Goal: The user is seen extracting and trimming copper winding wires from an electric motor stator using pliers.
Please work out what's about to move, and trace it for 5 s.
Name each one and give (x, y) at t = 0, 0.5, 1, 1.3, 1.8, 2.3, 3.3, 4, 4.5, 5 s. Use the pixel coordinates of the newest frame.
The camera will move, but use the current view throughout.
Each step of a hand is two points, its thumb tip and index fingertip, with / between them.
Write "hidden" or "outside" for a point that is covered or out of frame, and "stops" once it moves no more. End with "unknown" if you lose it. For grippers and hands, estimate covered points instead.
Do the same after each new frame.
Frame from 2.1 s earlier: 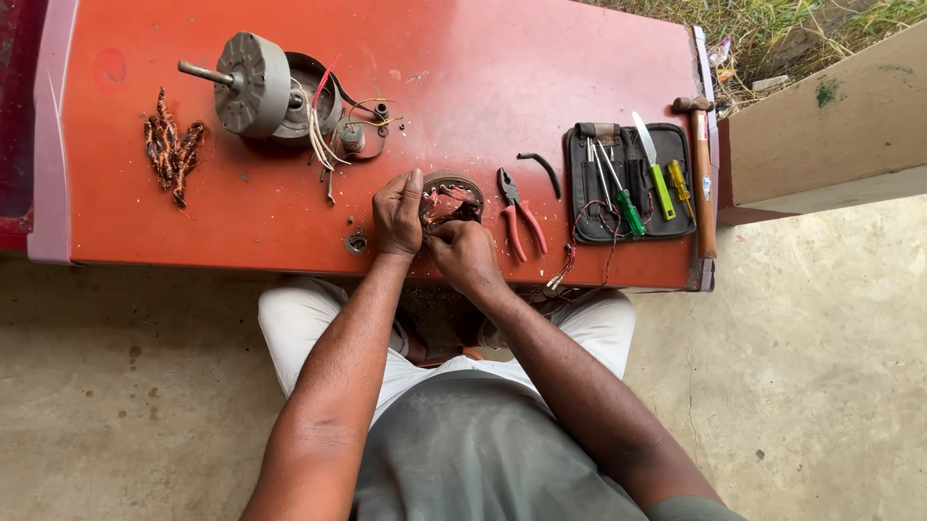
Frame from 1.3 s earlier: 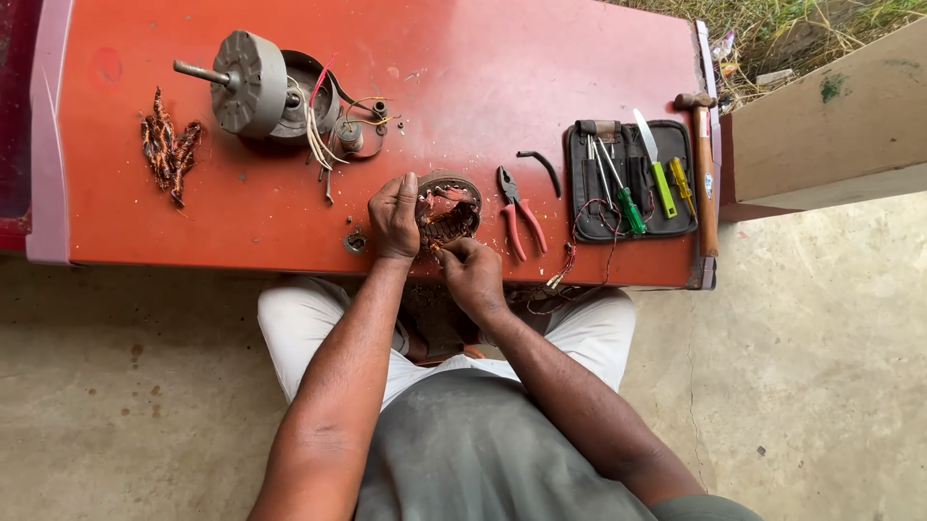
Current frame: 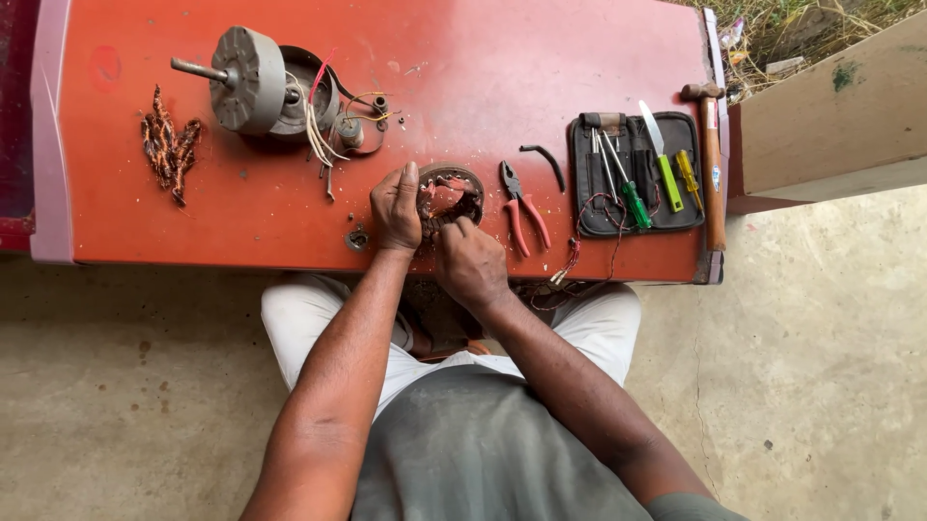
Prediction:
right hand: (436, 237)/(447, 244) (441, 252)/(453, 265) (433, 232)/(435, 260) (434, 234)/(438, 266) (433, 250)/(447, 263) (442, 230)/(426, 259) (444, 267)/(448, 266) (460, 237)/(463, 241) (462, 216)/(455, 221) (456, 212)/(466, 217)

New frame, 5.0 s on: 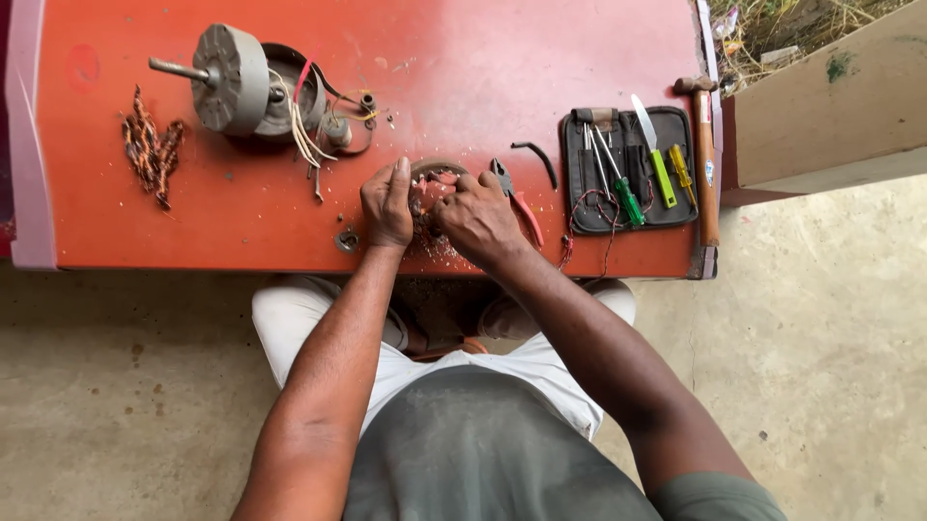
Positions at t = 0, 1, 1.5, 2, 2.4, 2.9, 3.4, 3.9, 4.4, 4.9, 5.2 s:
red-handled pliers: (510, 195) (512, 206) (466, 288) (461, 256) (463, 251) (461, 249) (456, 250) (459, 244) (453, 249) (454, 260) (456, 250)
left hand: (400, 162)/(420, 184) (400, 163)/(412, 192) (405, 158)/(422, 179) (420, 163)/(430, 170) (425, 162)/(434, 172) (425, 160)/(434, 170) (416, 210)/(407, 169) (432, 227)/(399, 169) (434, 227)/(406, 169) stops
right hand: (448, 214)/(458, 219) (501, 243)/(525, 200) (483, 329)/(451, 301) (464, 286)/(453, 275) (462, 275)/(456, 267) (457, 277)/(459, 271) (453, 277)/(453, 266) (459, 267)/(451, 260) (447, 271)/(451, 272) (461, 290)/(444, 275) (456, 268)/(449, 265)

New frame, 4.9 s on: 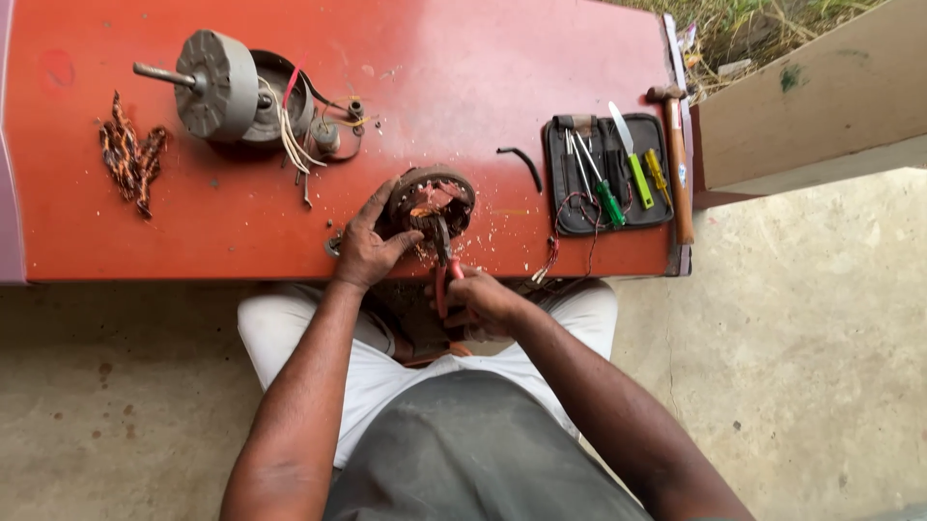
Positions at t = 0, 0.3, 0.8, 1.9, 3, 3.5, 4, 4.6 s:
red-handled pliers: (446, 266) (447, 257) (456, 260) (512, 195) stops
left hand: (421, 233)/(395, 176) (421, 233)/(394, 176) (421, 234)/(397, 175) (430, 230)/(427, 206) (441, 229)/(432, 203) (454, 222)/(455, 218) (406, 180)/(392, 147) (403, 177)/(394, 149)
right hand: (450, 295)/(433, 280) (444, 273)/(436, 271) (460, 283)/(463, 284) (457, 197)/(454, 155) (460, 197)/(465, 157) (453, 196)/(456, 158) (465, 207)/(463, 183) (449, 220)/(444, 217)

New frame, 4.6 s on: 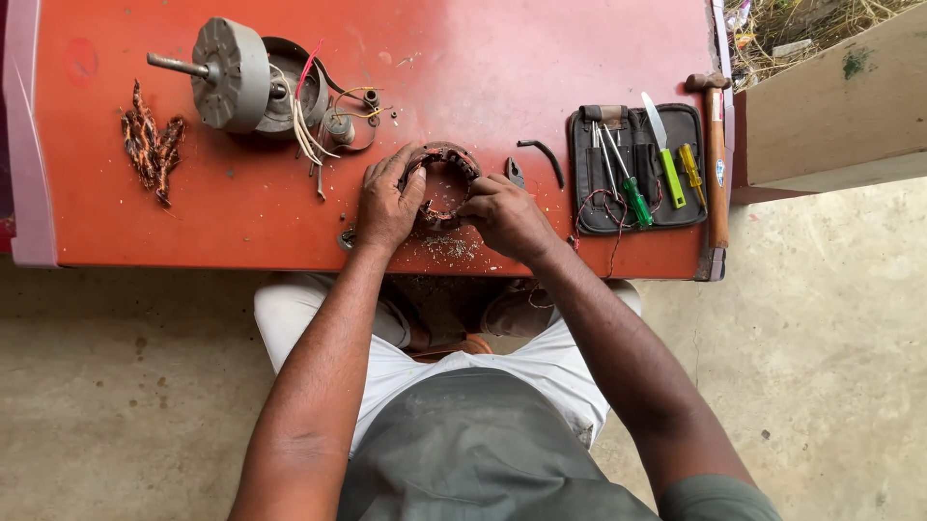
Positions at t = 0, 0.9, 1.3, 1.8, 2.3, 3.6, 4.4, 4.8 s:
red-handled pliers: (519, 182) (519, 182) (519, 182) (519, 182) (519, 182) (519, 182) (528, 211) (537, 247)
left hand: (420, 172)/(412, 142) (446, 229)/(433, 204) (421, 206)/(420, 201) (427, 218)/(421, 201) (429, 202)/(424, 197) (434, 244)/(419, 153) (436, 246)/(411, 156) (443, 250)/(418, 153)
right hand: (465, 218)/(460, 214) (461, 232)/(470, 196) (469, 214)/(468, 207) (471, 210)/(468, 204) (467, 208)/(465, 203) (441, 226)/(442, 216) (524, 228)/(542, 210) (526, 265)/(516, 246)

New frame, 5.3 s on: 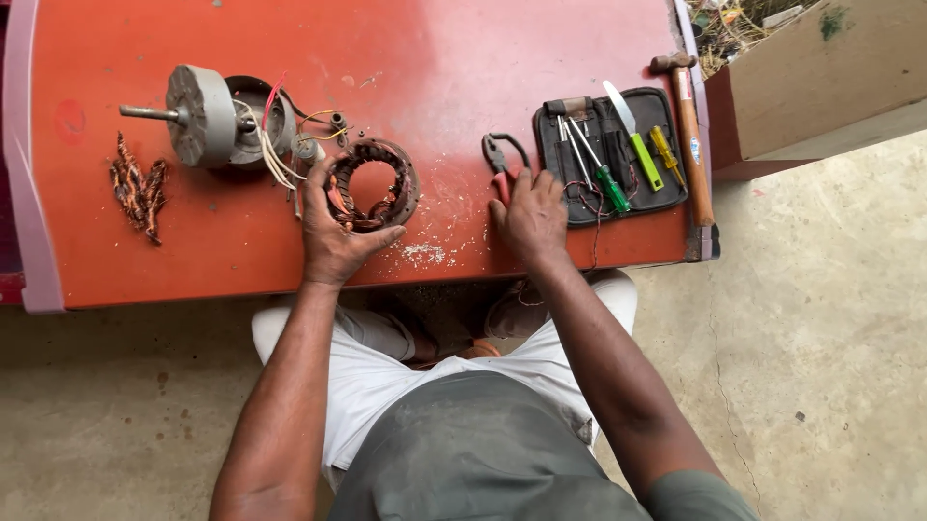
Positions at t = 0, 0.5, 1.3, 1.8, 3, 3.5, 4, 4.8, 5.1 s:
ring-shaped motor stator with copper windings: (371, 187) (349, 193) (343, 184) (363, 183) (431, 202) (418, 208) (422, 216) stops
red-handled pliers: (505, 178) (517, 167) (517, 167) (517, 167) (532, 190) (449, 295) (430, 279) (431, 264) (431, 267)
left hand: (403, 231)/(335, 161) (384, 236)/(303, 164) (383, 233)/(295, 159) (400, 233)/(315, 154) (439, 252)/(394, 169) (428, 252)/(392, 180) (425, 251)/(395, 196) (425, 247)/(393, 194) (422, 239)/(397, 194)
right hand: (494, 202)/(527, 172) (431, 271)/(407, 242) (436, 302)/(399, 295) (396, 256)/(365, 234) (530, 228)/(526, 215) (467, 336)/(445, 302) (441, 317)/(431, 296) (444, 298)/(437, 275) (446, 298)/(438, 281)

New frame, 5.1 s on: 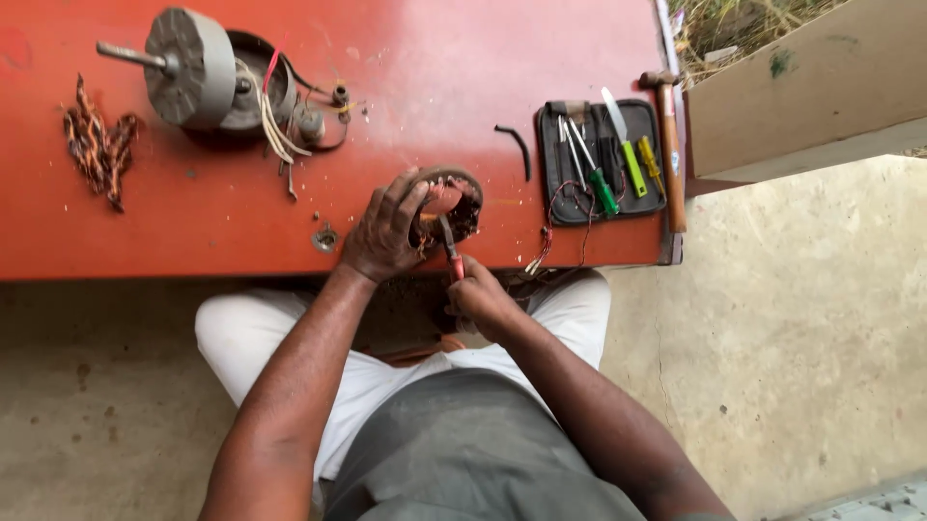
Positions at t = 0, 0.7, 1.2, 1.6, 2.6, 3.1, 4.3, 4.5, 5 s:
red-handled pliers: (453, 262) (455, 261) (454, 263) (464, 261) (472, 279) (509, 295) (553, 288) (552, 288) (544, 295)
left hand: (434, 233)/(423, 185) (439, 242)/(416, 182) (439, 245)/(416, 182) (444, 250)/(418, 178) (451, 255)/(412, 181) (447, 254)/(408, 171) (436, 214)/(429, 201) (444, 222)/(441, 204) (444, 219)/(440, 221)
right hand: (454, 294)/(444, 276) (454, 289)/(449, 279) (444, 290)/(441, 284) (465, 289)/(453, 282) (470, 304)/(451, 285) (514, 332)/(486, 300) (535, 326)/(505, 285) (533, 326)/(504, 283) (524, 323)/(493, 284)

